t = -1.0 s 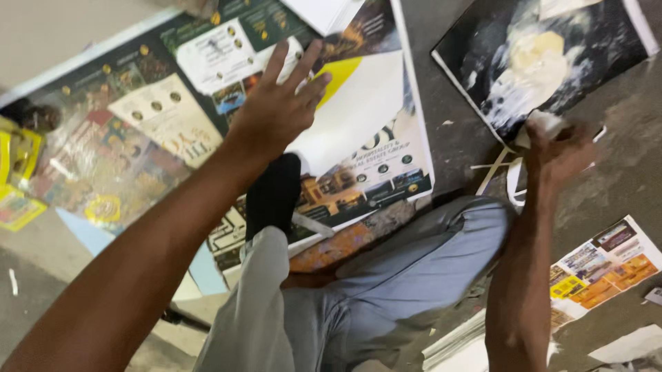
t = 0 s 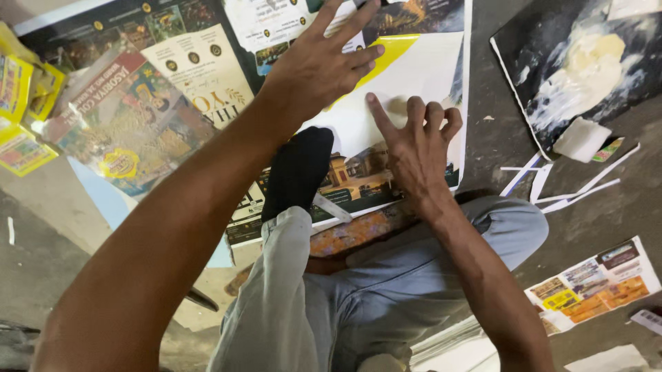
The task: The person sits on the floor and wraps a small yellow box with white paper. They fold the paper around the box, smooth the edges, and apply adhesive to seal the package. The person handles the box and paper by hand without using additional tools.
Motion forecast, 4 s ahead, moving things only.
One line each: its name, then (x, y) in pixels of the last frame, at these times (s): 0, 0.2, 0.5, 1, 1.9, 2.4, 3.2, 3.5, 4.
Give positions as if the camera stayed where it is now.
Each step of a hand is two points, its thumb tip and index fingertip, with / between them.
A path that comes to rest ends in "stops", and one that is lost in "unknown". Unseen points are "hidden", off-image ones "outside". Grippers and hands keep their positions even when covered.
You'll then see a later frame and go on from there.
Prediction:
left hand: (340, 74)/(367, 61) (338, 75)/(365, 63) (342, 74)/(365, 59) (321, 80)/(333, 70) (313, 84)/(335, 61) (315, 103)/(347, 78) (312, 85)/(319, 83) (305, 72)/(318, 65) (329, 75)/(327, 75)
right hand: (390, 133)/(356, 101) (391, 130)/(353, 102) (379, 152)/(372, 113) (380, 151)/(393, 110) (406, 104)/(423, 51) (354, 199)/(355, 154) (478, 122)/(533, 90) (486, 137)/(522, 100) (369, 164)/(374, 123)

